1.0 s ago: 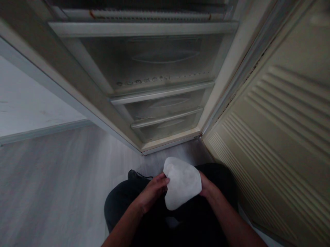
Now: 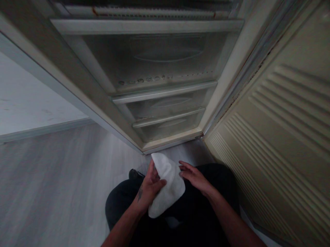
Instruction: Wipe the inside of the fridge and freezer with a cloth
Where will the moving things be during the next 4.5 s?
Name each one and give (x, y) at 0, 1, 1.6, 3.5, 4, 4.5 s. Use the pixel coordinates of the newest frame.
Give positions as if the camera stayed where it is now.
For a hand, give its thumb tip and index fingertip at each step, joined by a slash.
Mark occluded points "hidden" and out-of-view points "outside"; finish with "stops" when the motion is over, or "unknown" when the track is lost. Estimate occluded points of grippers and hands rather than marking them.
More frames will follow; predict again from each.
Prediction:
white cleaning cloth: (168, 184) (174, 179) (165, 180) hidden (168, 133) (189, 125)
left hand: (169, 179)/(157, 156) (175, 180)/(174, 182) (159, 170)/(161, 167) (130, 190)/(132, 184) (127, 191)/(130, 186) (127, 191)/(130, 186)
right hand: (180, 172)/(178, 162) (186, 154)/(187, 150) (183, 162)/(182, 153) unknown

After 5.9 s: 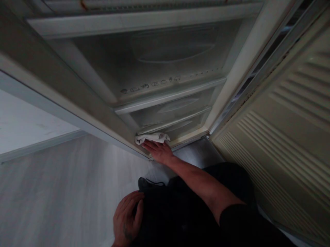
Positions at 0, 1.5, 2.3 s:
white cleaning cloth: (153, 139) (156, 150) (157, 148)
right hand: (151, 152)/(141, 145) (155, 164)/(151, 154) (153, 162)/(149, 151)

